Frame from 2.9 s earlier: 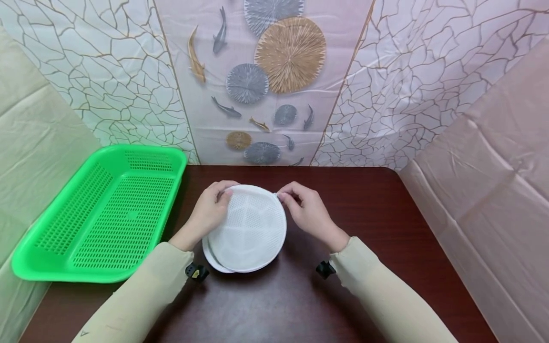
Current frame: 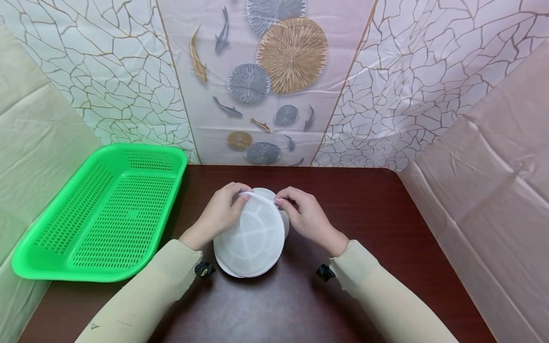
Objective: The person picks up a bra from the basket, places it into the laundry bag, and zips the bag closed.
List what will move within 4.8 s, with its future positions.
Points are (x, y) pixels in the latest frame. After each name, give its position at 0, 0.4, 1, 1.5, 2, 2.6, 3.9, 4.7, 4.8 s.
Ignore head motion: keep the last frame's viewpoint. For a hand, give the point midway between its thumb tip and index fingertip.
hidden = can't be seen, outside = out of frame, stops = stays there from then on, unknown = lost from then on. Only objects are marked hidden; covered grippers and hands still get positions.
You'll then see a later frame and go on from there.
left hand: (256, 195) (257, 194) (254, 193) (268, 200) (267, 205) (264, 206) (251, 196) (263, 196) (268, 200)

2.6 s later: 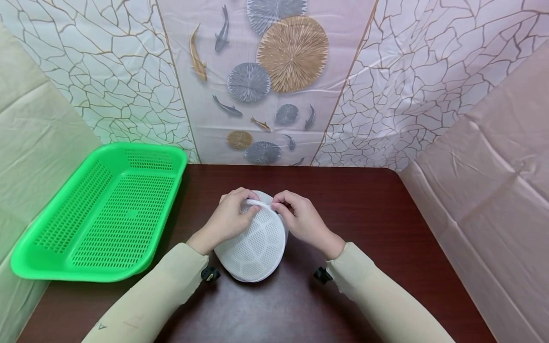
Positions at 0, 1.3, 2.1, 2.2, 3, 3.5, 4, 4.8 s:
white round mesh laundry bag: (250, 239) (247, 235) (245, 235) (245, 236) (242, 237) (240, 234) (239, 232) (240, 228)
left hand: (264, 205) (251, 196) (263, 196) (268, 200) (263, 205) (256, 200) (253, 197) (241, 190)

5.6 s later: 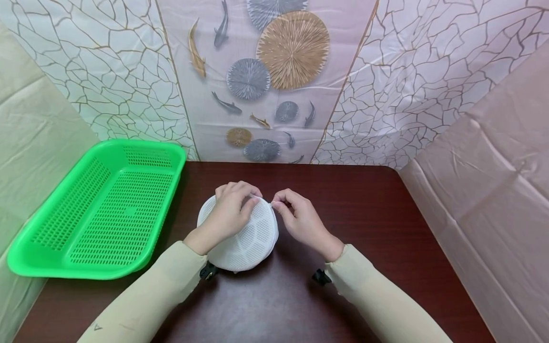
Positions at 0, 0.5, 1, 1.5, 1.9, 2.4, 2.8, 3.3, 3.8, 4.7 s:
left hand: (265, 199) (260, 196) (254, 192) (249, 189) (245, 187) (266, 200) (260, 196) (251, 192) (265, 200) (252, 193)

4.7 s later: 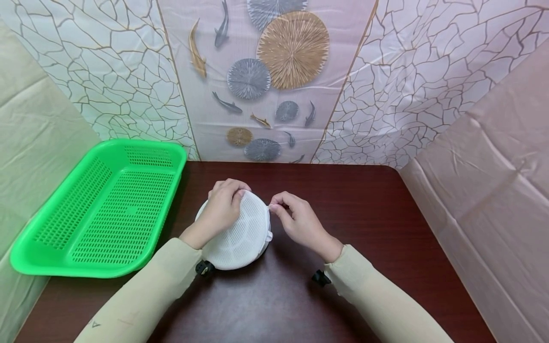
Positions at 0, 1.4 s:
left hand: (252, 192) (236, 189)

